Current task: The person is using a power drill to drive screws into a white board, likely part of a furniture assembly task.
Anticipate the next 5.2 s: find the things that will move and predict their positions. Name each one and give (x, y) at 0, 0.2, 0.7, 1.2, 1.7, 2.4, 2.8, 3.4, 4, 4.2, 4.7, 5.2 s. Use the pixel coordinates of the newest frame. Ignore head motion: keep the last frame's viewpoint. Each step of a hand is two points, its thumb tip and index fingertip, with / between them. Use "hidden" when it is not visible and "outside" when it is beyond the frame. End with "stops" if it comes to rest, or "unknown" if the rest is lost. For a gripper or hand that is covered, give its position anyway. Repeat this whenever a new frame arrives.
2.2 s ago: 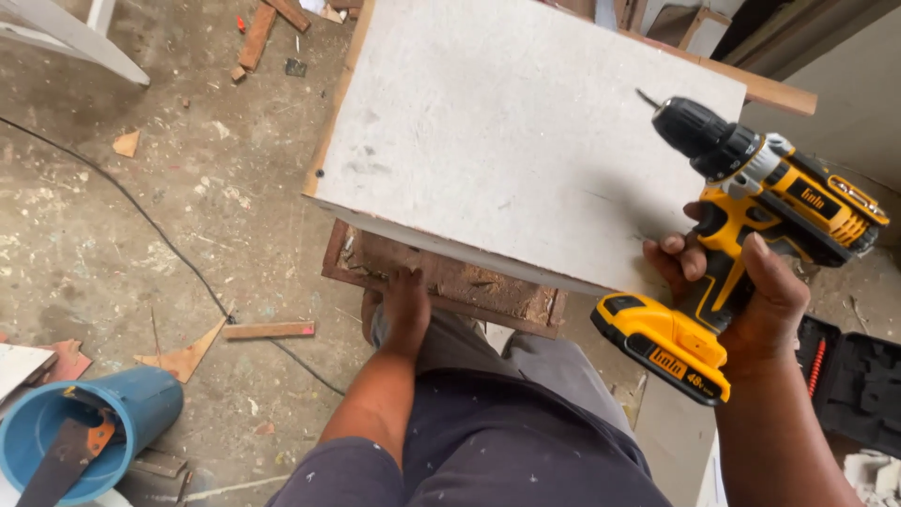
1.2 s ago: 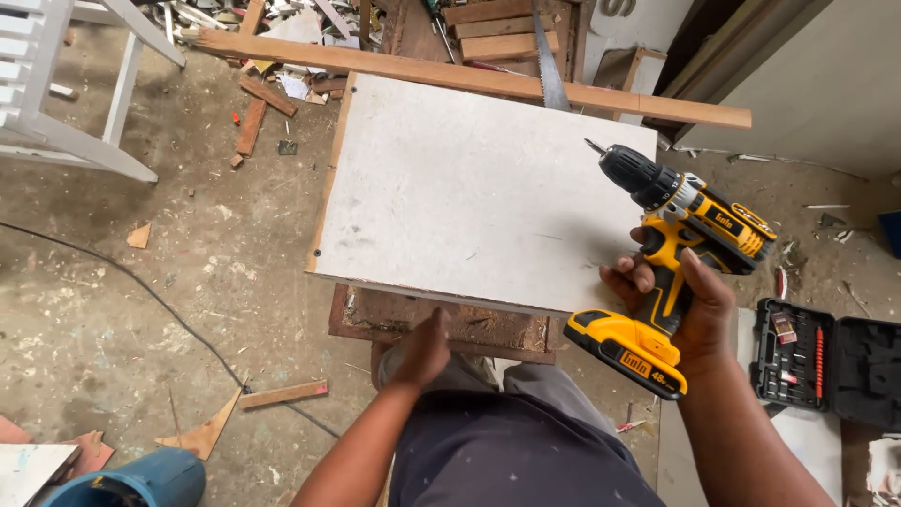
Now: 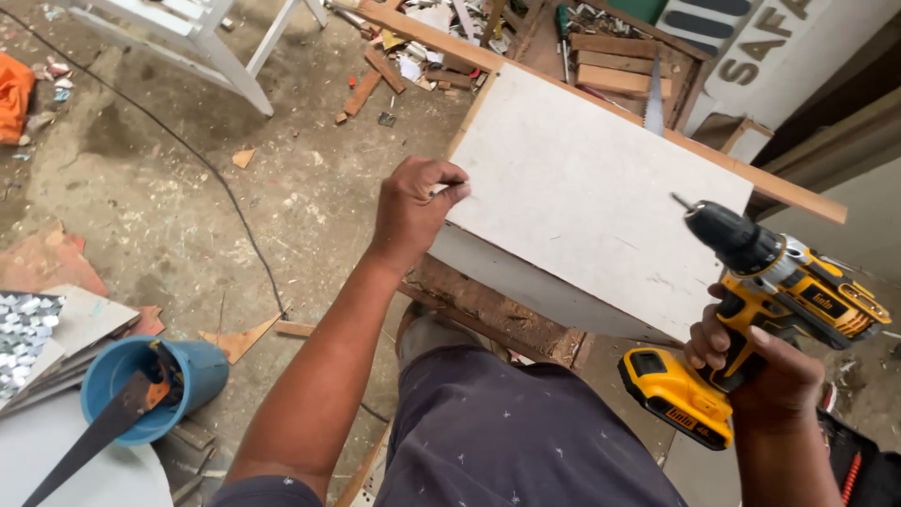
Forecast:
yellow and black cordless drill: (760, 303) (710, 296) (660, 264) (623, 213) (604, 194) (582, 187) (577, 178) (526, 155) (516, 160) (517, 161) (510, 162) (501, 165)
small dark screw: (448, 189) (454, 200) (459, 210) (461, 211) (464, 206) (461, 213) (459, 213) (453, 213) (455, 218) (454, 218) (451, 220) hidden
left hand: (467, 189)/(464, 181) (473, 205)/(470, 198) (469, 211)/(467, 205) (469, 210)/(468, 209) (466, 212)/(465, 211) (468, 211)/(456, 187) (467, 211)/(455, 190) (449, 208)/(447, 171) (468, 218)/(450, 190) (471, 216)/(454, 191) (470, 218)/(451, 187) (468, 224)/(450, 186)
right hand: (756, 338)/(714, 292) (694, 325)/(660, 284) (629, 296)/(622, 283) (592, 248)/(598, 248) (579, 234)/(578, 227) (574, 232)/(553, 208) (572, 223)/(552, 206) (557, 186)/(555, 173) (552, 186)/(554, 179) (557, 191)/(553, 179) (553, 186)/(549, 178) (545, 189)/(546, 184)

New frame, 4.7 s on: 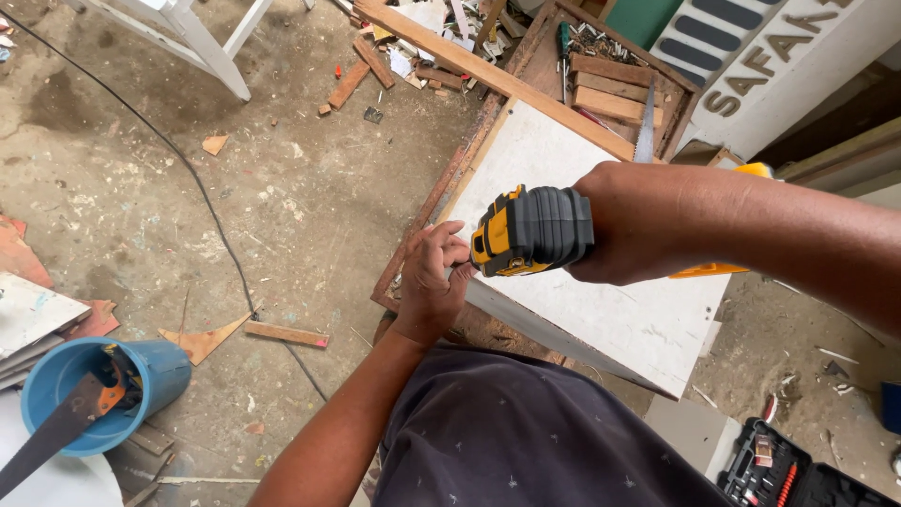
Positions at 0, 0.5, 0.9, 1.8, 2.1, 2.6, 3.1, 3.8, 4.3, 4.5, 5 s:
yellow and black cordless drill: (542, 235) (534, 238) (535, 233) (532, 241) (536, 240) (534, 242) (521, 250) (513, 262) (541, 227) (653, 198) (722, 348)
left hand: (479, 261)/(462, 230) (476, 266)/(461, 229) (476, 266)/(461, 231) (480, 285)/(445, 223) (482, 288)/(441, 222) (481, 290)/(437, 222) (472, 290)/(415, 217) (471, 291)/(423, 222) (488, 283)/(442, 215) (483, 296)/(461, 231) (478, 310)/(512, 276)
right hand: (588, 270)/(580, 254) (581, 274)/(577, 261) (582, 273)/(579, 262) (575, 281)/(567, 269) (577, 284)/(572, 270) (574, 280)/(570, 270) (568, 282)/(562, 275) (557, 284)/(539, 263) (578, 268)/(575, 237) (664, 271)/(624, 204) (717, 351)/(677, 329)

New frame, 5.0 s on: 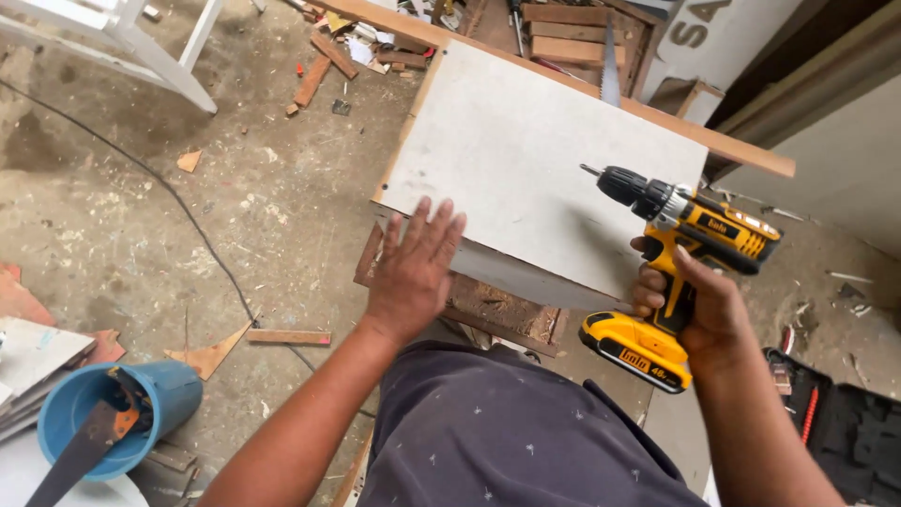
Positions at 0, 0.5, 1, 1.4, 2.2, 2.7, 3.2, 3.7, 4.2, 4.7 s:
yellow and black cordless drill: (683, 253) (678, 252) (673, 232) (701, 249) (767, 379) (756, 397) (759, 393) (763, 387) (754, 383) (774, 380)
small dark screw: hidden hidden hidden hidden (595, 256) (613, 263) (610, 267) (608, 268) (607, 271) (613, 277)
left hand: (438, 261)/(461, 217) (439, 303)/(444, 294) (464, 290)/(450, 288) (463, 308)/(476, 295) (615, 264)/(617, 264) (628, 267)/(628, 275) (620, 272)/(620, 275) (620, 275)/(617, 276) (615, 273)/(614, 279) (607, 279)/(642, 265)
right hand: (675, 255)/(639, 245) (667, 263)/(629, 248) (669, 250)/(631, 233) (702, 263)/(652, 237) (729, 400)/(723, 358) (717, 416)/(718, 376) (718, 406)/(712, 371) (723, 400)/(712, 374) (716, 400)/(713, 363) (725, 395)/(731, 392)

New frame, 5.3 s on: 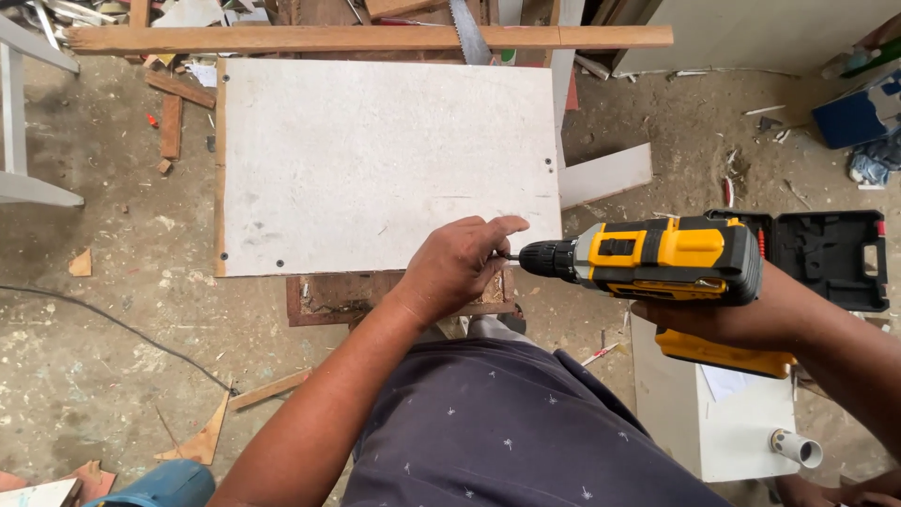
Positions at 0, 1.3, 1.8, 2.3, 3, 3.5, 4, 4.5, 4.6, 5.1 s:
yellow and black cordless drill: (669, 270) (599, 248) (596, 257) (603, 251) (605, 255) (603, 255) (604, 256) (598, 266) (586, 257) (767, 183)
left hand: (493, 259)/(524, 225) (481, 266)/(515, 200) (475, 261)/(506, 193) (471, 256)/(500, 194) (470, 256)/(495, 193) (483, 268)/(500, 206) (466, 263)/(500, 212) (466, 270)/(501, 218) (471, 275)/(500, 220) (472, 264)/(498, 206)
right hand: (639, 313)/(617, 278) (639, 282)/(650, 281) (631, 297)/(632, 287) (637, 293)/(632, 286) (645, 295)/(639, 290) (641, 285)/(646, 279) (640, 270)/(618, 260) (634, 286)/(605, 268) (624, 296)/(623, 283) (812, 275)/(779, 253)

